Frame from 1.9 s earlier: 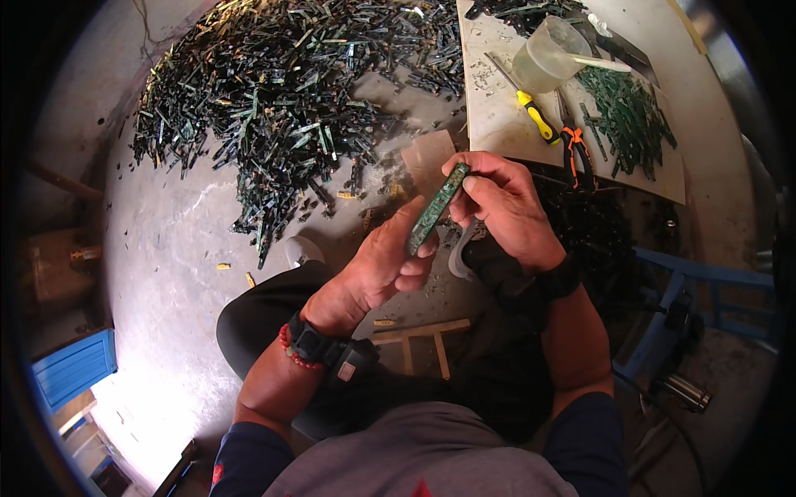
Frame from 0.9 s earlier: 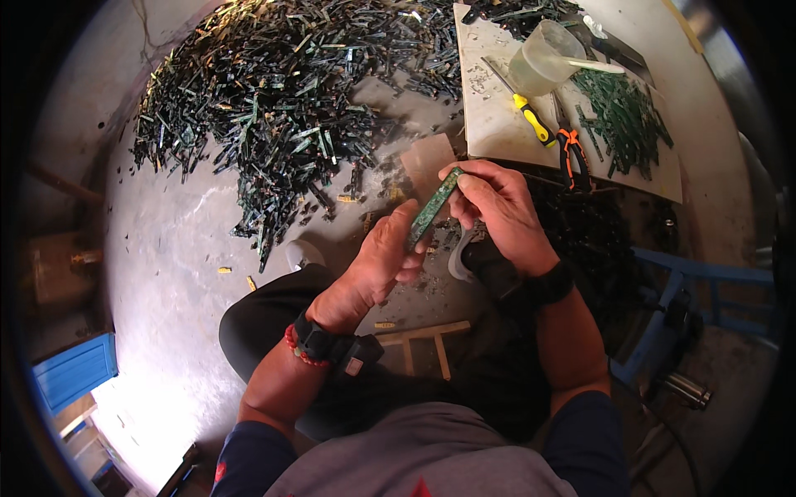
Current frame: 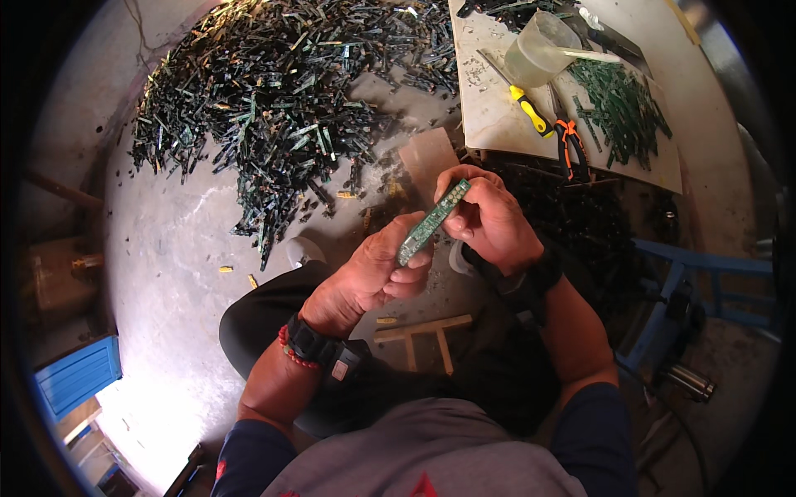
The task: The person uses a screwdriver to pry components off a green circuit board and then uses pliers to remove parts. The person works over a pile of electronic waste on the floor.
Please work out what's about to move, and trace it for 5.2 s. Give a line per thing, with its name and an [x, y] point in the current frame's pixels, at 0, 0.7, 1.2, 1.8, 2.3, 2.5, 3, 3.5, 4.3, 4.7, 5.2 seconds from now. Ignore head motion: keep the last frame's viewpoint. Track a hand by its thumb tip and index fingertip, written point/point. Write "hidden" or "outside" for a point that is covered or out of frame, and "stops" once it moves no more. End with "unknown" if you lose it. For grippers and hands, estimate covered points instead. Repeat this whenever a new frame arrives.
green circuit board strip: [433, 221] [426, 208] [430, 194] [428, 197] [422, 189] [420, 186] [416, 190] [426, 195] [431, 201] [430, 213] [413, 194]
yellow and black screwdriver: [517, 94] [517, 94] [517, 94] [517, 94] [518, 94] [513, 98] [537, 131] [545, 159] [532, 162] [512, 176] [496, 187]
left hand: [412, 207]/[411, 257] [399, 205]/[412, 240] [394, 191]/[408, 224] [398, 195]/[397, 228] [394, 195]/[396, 227] [396, 190]/[395, 224] [387, 193]/[389, 226] [396, 194]/[397, 225] [399, 199]/[401, 228] [397, 206]/[397, 231] [383, 193]/[390, 221]
right hand: [463, 185]/[440, 190] [454, 175]/[438, 174] [461, 176]/[445, 169] [466, 177]/[451, 174] [525, 126]/[544, 107] [525, 120]/[542, 104] [579, 118]/[568, 126] [581, 137]/[576, 141] [566, 140]/[562, 138] [540, 148]/[537, 155] [523, 180]/[510, 179]

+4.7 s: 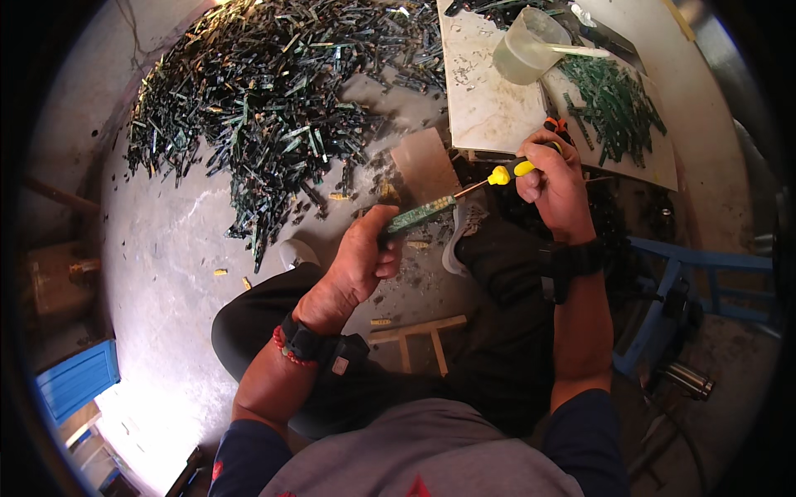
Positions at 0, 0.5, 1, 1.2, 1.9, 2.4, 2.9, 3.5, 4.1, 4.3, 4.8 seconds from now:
green circuit board strip: [419, 215] [401, 196] [396, 207] [386, 202] [347, 208] [345, 207] [344, 211] [336, 211] [338, 212] [342, 220] [361, 214]
yellow and black screwdriver: [500, 176] [484, 188] [481, 203] [472, 206] [408, 245] [402, 246] [396, 248] [386, 252] [387, 254] [387, 262] [412, 251]
left hand: [386, 208]/[386, 233] [371, 196]/[379, 223] [378, 216]/[357, 192] [358, 189]/[354, 192] [299, 160]/[314, 175] [296, 168]/[310, 178] [298, 168]/[307, 177] [297, 166]/[304, 180] [295, 162]/[304, 183] [302, 164]/[311, 184] [324, 167]/[337, 187]
right hand: [529, 148]/[526, 155] [512, 181]/[498, 180] [512, 185]/[498, 194] [506, 186]/[484, 195] [435, 255]/[418, 237] [426, 255]/[407, 243] [417, 259]/[405, 232] [409, 265]/[396, 238] [412, 258]/[389, 247] [400, 276]/[389, 245] [430, 260]/[414, 238]

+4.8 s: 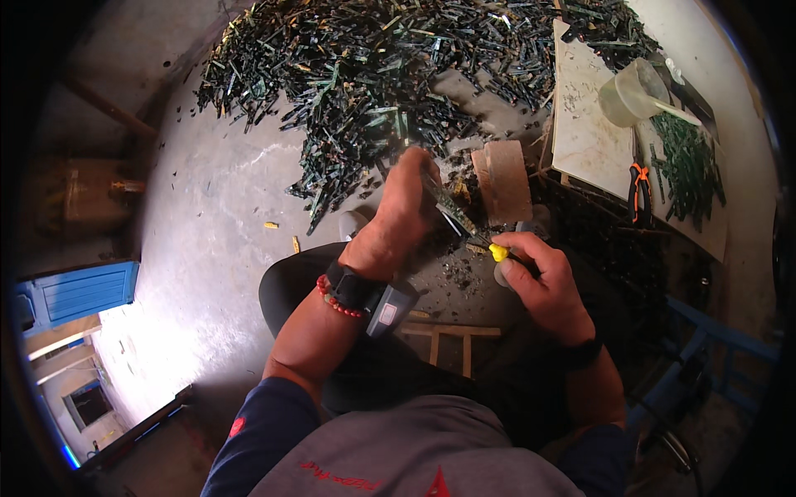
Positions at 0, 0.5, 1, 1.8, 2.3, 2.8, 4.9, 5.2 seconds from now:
green circuit board strip: [448, 205] [454, 205] [460, 202] [450, 203] [446, 203] [451, 198] [449, 222] [451, 224]
yellow and black screwdriver: [498, 252] [503, 251] [486, 239] [478, 246] [484, 247] [498, 251] [530, 234] [536, 233]
left hand: [422, 151]/[432, 173] [422, 151]/[433, 169] [424, 150]/[434, 169] [425, 142]/[436, 170] [419, 142]/[436, 171] [415, 143]/[436, 169] [452, 164]/[459, 201] [457, 166]/[464, 203]
right hand: [508, 265]/[498, 241] [514, 261]/[500, 245] [495, 251]/[489, 229] [488, 253]/[472, 235] [498, 257]/[474, 242] [515, 258]/[490, 245] [544, 243]/[535, 227] [551, 240]/[541, 226]

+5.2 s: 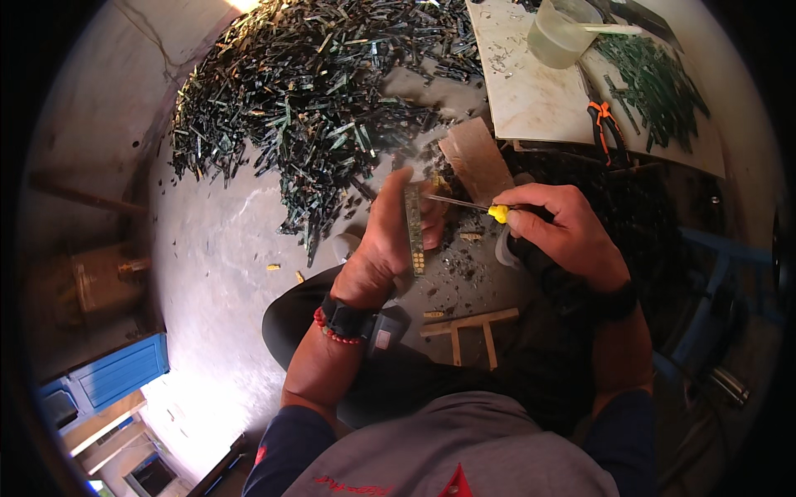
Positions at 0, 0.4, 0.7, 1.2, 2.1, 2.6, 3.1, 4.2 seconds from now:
yellow and black screwdriver: [498, 212] [500, 218] [489, 215] [473, 221] [492, 208] [490, 214] [480, 215] [477, 217]
left hand: [406, 168]/[420, 204] [412, 173]/[416, 214] [403, 170]/[415, 204] [392, 165]/[407, 195] [401, 167]/[435, 198] [415, 179]/[439, 186] [413, 200]/[421, 189] [395, 170]/[409, 217]
right hand: [515, 215]/[502, 203] [517, 219]/[501, 216] [504, 222]/[489, 206] [487, 227]/[477, 211] [505, 215]/[496, 200] [501, 216]/[492, 204] [496, 219]/[485, 203] [489, 219]/[481, 203]

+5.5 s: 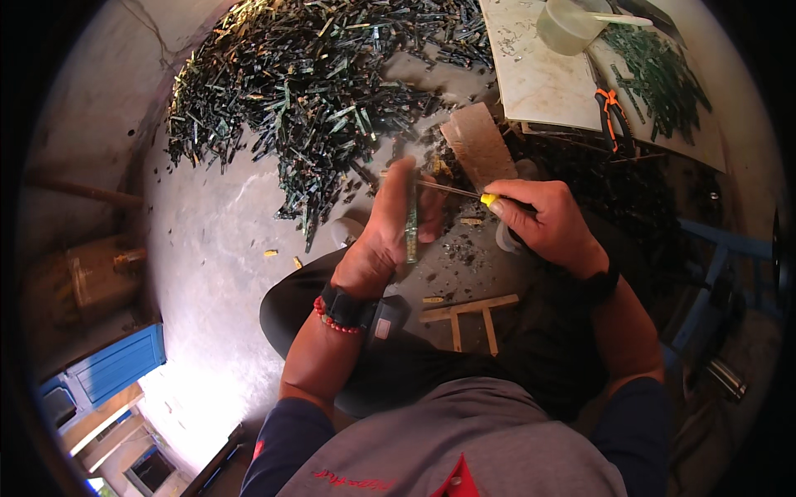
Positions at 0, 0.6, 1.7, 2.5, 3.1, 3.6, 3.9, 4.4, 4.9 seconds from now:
green circuit board strip: [412, 217] [417, 224] [426, 224] [410, 215] [408, 208] [409, 203] [411, 200] [405, 201] [418, 217]
yellow and black screwdriver: [489, 199] [497, 204] [515, 203] [483, 210] [473, 214] [462, 203] [466, 211] [466, 205] [488, 207]
left hand: [405, 157]/[416, 203] [414, 163]/[424, 209] [437, 170]/[434, 211] [403, 160]/[417, 200] [394, 157]/[409, 196] [395, 153]/[411, 189] [389, 155]/[407, 194] [387, 160]/[408, 194] [405, 165]/[424, 207]
right hand: [497, 202]/[492, 191] [505, 205]/[500, 199] [520, 203]/[518, 205] [491, 212]/[485, 214] [485, 208]/[472, 217] [477, 225]/[468, 203] [472, 211]/[460, 210] [473, 213]/[464, 194] [497, 208]/[488, 210]

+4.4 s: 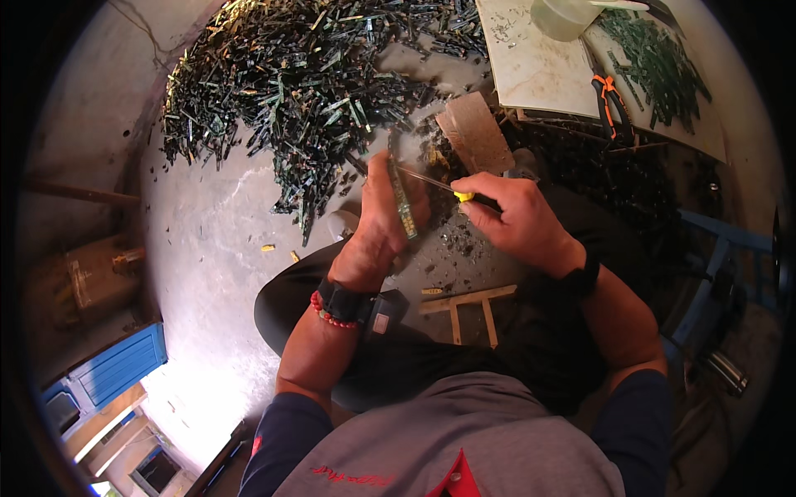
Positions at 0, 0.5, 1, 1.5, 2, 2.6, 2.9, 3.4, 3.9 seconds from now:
green circuit board strip: [400, 191] [413, 207] [426, 213] [422, 205] [420, 206] [426, 215] [428, 215] [434, 189] [443, 180]
yellow and black screwdriver: [461, 194] [484, 196] [555, 77] [509, 63] stops
left hand: [381, 149]/[403, 184] [399, 155]/[419, 197] [423, 158]/[433, 205] [420, 154]/[441, 173] [420, 161]/[444, 169] [434, 176]/[451, 176] [437, 176]/[452, 182] [421, 154]/[455, 180] [433, 162]/[458, 162]
right hand: [469, 202]/[460, 183] [494, 197]/[485, 199] [561, 97]/[560, 64] [435, 226]/[428, 152] [433, 223]/[421, 180] [431, 244]/[421, 168] [434, 223]/[432, 164] [444, 197]/[443, 133] [449, 187]/[444, 148]

